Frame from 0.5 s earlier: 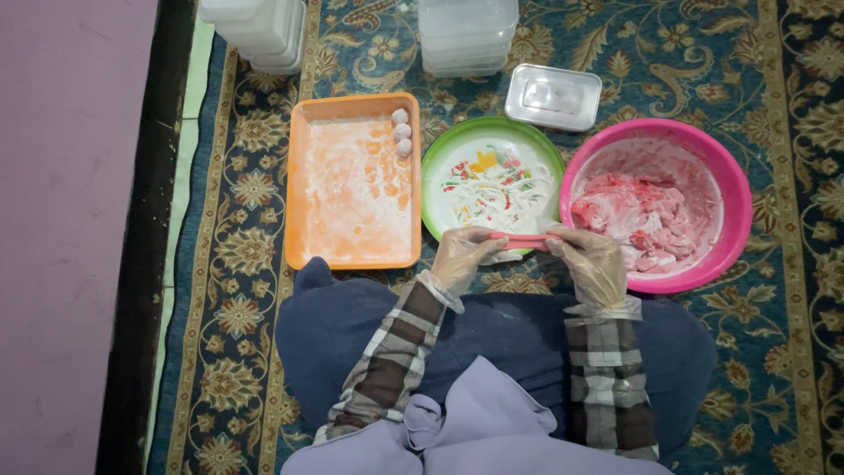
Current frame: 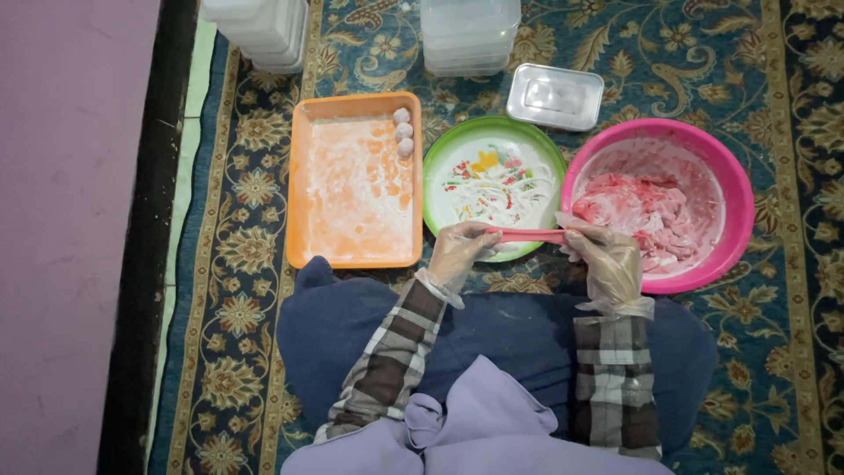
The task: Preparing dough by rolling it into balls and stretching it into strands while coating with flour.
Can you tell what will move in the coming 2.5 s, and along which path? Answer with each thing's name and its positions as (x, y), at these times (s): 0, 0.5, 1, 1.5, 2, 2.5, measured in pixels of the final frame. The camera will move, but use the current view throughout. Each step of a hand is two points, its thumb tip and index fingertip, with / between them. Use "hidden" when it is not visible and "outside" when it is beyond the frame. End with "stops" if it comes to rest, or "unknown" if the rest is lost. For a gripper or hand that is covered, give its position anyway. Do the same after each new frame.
small piece of pink dough: (527, 235) (506, 217) (505, 239) (519, 239) (521, 233) (511, 227)
right hand: (564, 233)/(574, 223) (511, 249)/(507, 213) (508, 254)/(510, 231) (527, 245)/(530, 230) (546, 232)/(552, 222) (536, 232)/(541, 219)

